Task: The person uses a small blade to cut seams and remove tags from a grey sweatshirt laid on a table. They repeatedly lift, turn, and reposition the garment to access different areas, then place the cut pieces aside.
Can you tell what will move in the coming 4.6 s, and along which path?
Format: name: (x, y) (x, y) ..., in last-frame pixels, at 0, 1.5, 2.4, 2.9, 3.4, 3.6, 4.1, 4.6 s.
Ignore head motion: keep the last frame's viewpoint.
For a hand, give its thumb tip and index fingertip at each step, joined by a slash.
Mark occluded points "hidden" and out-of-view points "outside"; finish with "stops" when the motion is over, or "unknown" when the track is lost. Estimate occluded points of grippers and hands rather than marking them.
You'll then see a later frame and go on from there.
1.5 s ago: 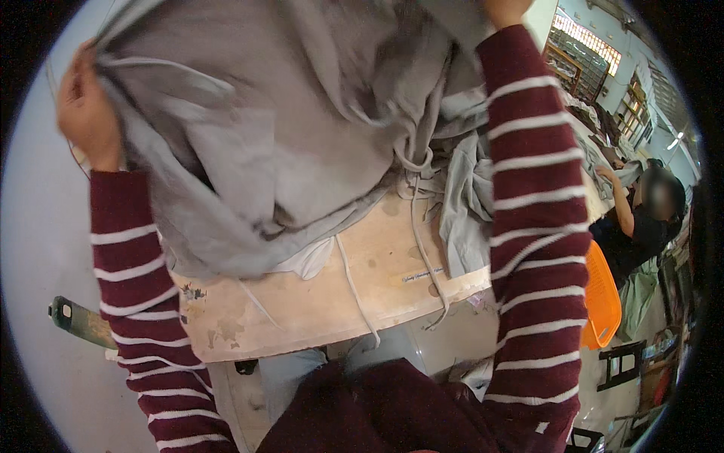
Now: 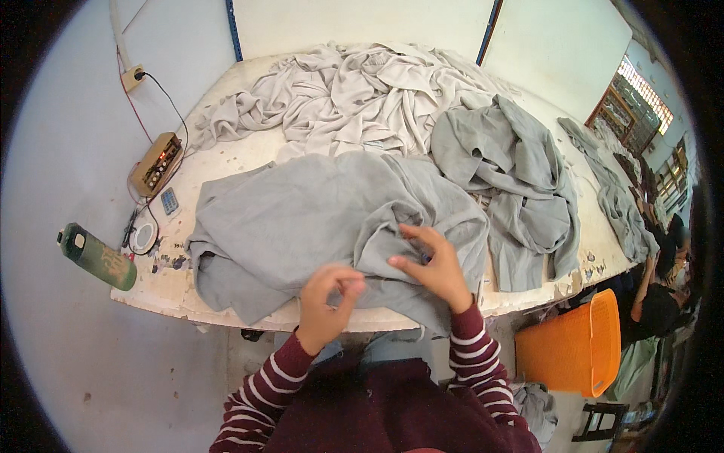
grey garment with white neck label: (339, 226) (344, 239) (342, 244) (341, 241) (342, 240) (341, 240) (343, 241) (351, 244)
blue and black thread snips: hidden (418, 312) (435, 316) (423, 316) (432, 315) (432, 319) (436, 316) (425, 309)
left hand: (362, 285)/(362, 272) (356, 282)/(353, 270) (353, 293)/(346, 283) (358, 294)/(351, 284) (359, 294)/(352, 284) (358, 295)/(351, 284) (360, 298)/(353, 285) (386, 321)/(378, 305)
right hand: (401, 250)/(405, 227) (399, 320)/(407, 301) (412, 325)/(416, 296) (404, 324)/(408, 305) (411, 322)/(418, 296) (408, 327)/(415, 305) (405, 326)/(417, 296) (397, 309)/(397, 297)

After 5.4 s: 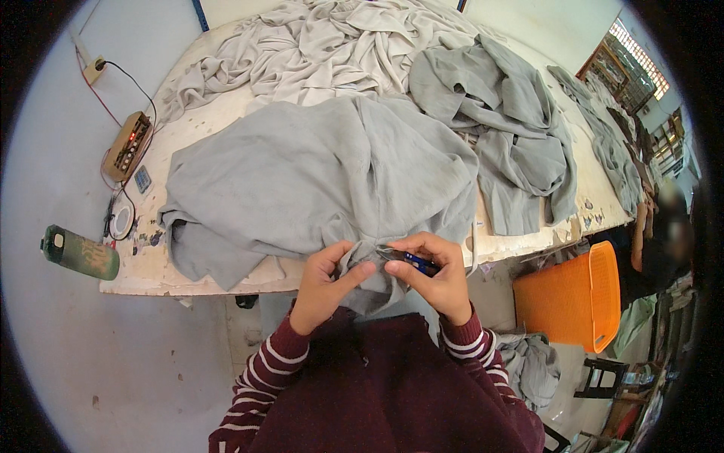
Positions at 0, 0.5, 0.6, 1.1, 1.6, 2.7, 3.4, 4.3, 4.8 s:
grey garment with white neck label: (326, 183) (321, 182) (321, 183) (319, 186) (321, 188) (340, 185) (336, 188) (315, 190) (354, 181)
blue and black thread snips: (411, 260) (417, 262) (412, 262) (406, 266) (413, 257) (442, 283) (448, 286) (479, 201) (563, 169)
left hand: (371, 265)/(369, 257) (370, 265)/(370, 257) (372, 265)/(371, 257) (373, 268)/(372, 255) (379, 272)/(375, 261) (386, 277)/(380, 268) (396, 285)/(393, 274) (207, 261)/(186, 248) (288, 273)/(290, 257)
right hand: (388, 266)/(391, 248) (394, 265)/(399, 247) (392, 265)/(398, 246) (390, 270)/(397, 251) (382, 259)/(383, 235) (416, 286)/(425, 257) (422, 298)/(428, 269) (478, 199)/(475, 179) (548, 166)/(555, 144)

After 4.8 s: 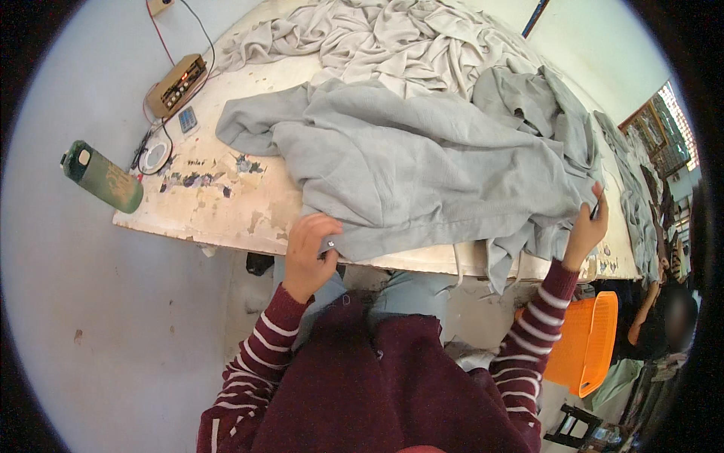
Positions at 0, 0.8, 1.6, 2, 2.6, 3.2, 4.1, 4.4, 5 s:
grey garment with white neck label: (413, 170) (401, 178) (398, 177) (408, 173) (406, 171) (397, 173) (373, 170) (359, 172) (333, 175)
blue and black thread snips: (595, 210) (411, 270) (415, 252) (446, 250) (434, 246) (408, 266) (497, 234) (448, 254) (367, 226)
left hand: (326, 244)/(335, 228) (378, 248)/(371, 239) (374, 239)/(369, 237) (417, 236)/(414, 227) (409, 223)/(404, 221) (304, 249)/(306, 226) (163, 182)/(152, 174) (302, 232)/(295, 210) (313, 229)/(304, 222)
right hand: (583, 203)/(593, 185) (404, 274)/(402, 253) (406, 252)/(415, 239) (431, 255)/(440, 236) (422, 245)/(431, 237) (406, 269)/(401, 242) (473, 230)/(483, 206) (438, 247)/(444, 220) (353, 232)/(350, 208)

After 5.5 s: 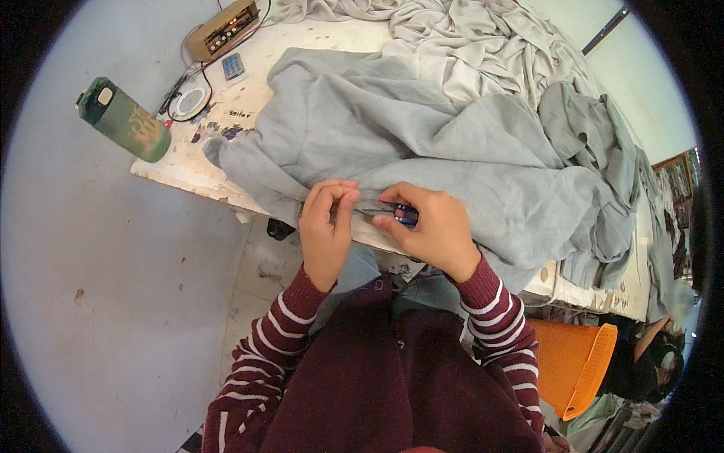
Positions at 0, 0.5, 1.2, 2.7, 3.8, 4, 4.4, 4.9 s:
grey garment with white neck label: (396, 153) (395, 154) (411, 160) (425, 164) (436, 162) (441, 162) (451, 159) (449, 159)
blue and black thread snips: (396, 213) (386, 222) (485, 221) (468, 270) (548, 227) (547, 225) (522, 251) (517, 246)
left hand: (352, 192)/(349, 194) (341, 204)/(347, 207) (429, 248)/(426, 227) (434, 259)/(431, 242) (450, 178)/(438, 148) (471, 220)/(463, 192) (465, 210)/(462, 209) (466, 215)/(459, 217)
right hand: (381, 221)/(391, 202) (374, 230)/(381, 212) (462, 227)/(459, 221) (451, 270)/(465, 253) (531, 223)/(523, 236) (526, 216)/(516, 223) (508, 250)/(522, 225) (503, 247)/(513, 231)

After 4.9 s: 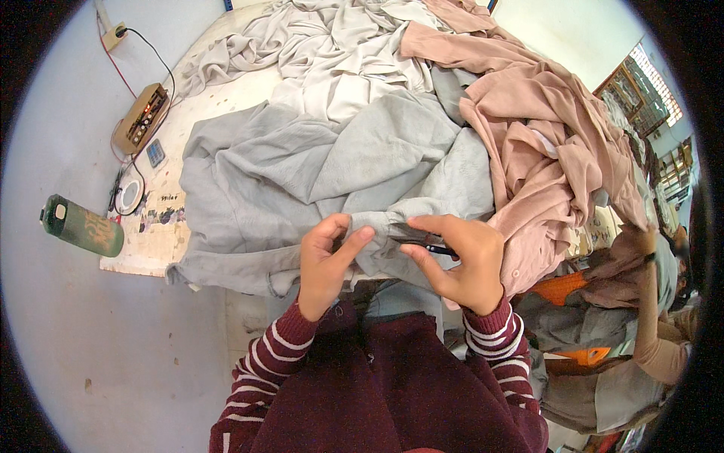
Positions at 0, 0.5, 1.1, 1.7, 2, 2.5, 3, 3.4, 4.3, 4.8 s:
grey garment with white neck label: (334, 183) (334, 188) (358, 190) (332, 193) (333, 192) (325, 195) (322, 196) (324, 194) (315, 198) (319, 201)
blue and black thread snips: (424, 240) (390, 268) (509, 133) (480, 209) (391, 230) (374, 230) (425, 187) (410, 202) (376, 222) (374, 227)
left hand: (368, 228)/(364, 232) (380, 221)/(372, 219) (284, 235)/(279, 232) (317, 231)/(309, 213) (336, 221)/(331, 213) (323, 226)/(334, 222) (346, 243)/(345, 234) (336, 224)/(334, 222) (290, 222)/(288, 213) (306, 248)/(300, 248)
right hand: (409, 246)/(415, 228) (386, 249)/(405, 220) (487, 144)/(485, 139) (443, 212)/(443, 196) (375, 235)/(373, 218) (361, 234)/(356, 225) (404, 186)/(401, 179) (385, 208)/(382, 200) (360, 233)/(367, 215) (358, 239)/(364, 221)

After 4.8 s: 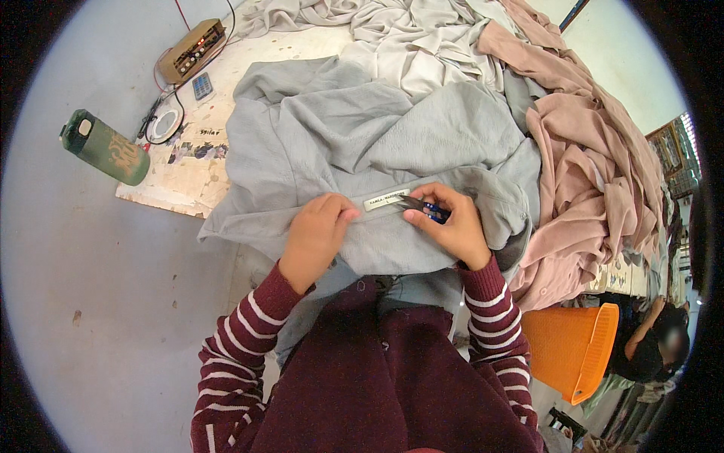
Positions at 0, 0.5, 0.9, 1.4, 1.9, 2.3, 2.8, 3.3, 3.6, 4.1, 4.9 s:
blue and black thread snips: (425, 208) (390, 221) (397, 221) (413, 205) (385, 201) (389, 197) (438, 188) (407, 226) (409, 222) (403, 254) (432, 223)
left hand: (352, 213)/(345, 212) (344, 202)/(339, 204) (347, 207)/(346, 205) (356, 210)/(351, 208) (338, 202)/(337, 203) (342, 205)/(338, 203) (346, 196)/(347, 208) (340, 196)/(344, 213) (342, 197)/(347, 215) (374, 199)/(368, 211) (364, 151)/(379, 162)
right hand: (407, 216)/(416, 200) (382, 224)/(391, 214) (383, 223)/(391, 211) (394, 212)/(403, 196) (377, 210)/(388, 199) (379, 204)/(388, 192) (415, 203)/(419, 171) (392, 237)/(394, 216) (396, 232)/(397, 213) (382, 258)/(380, 233) (393, 204)/(397, 179)

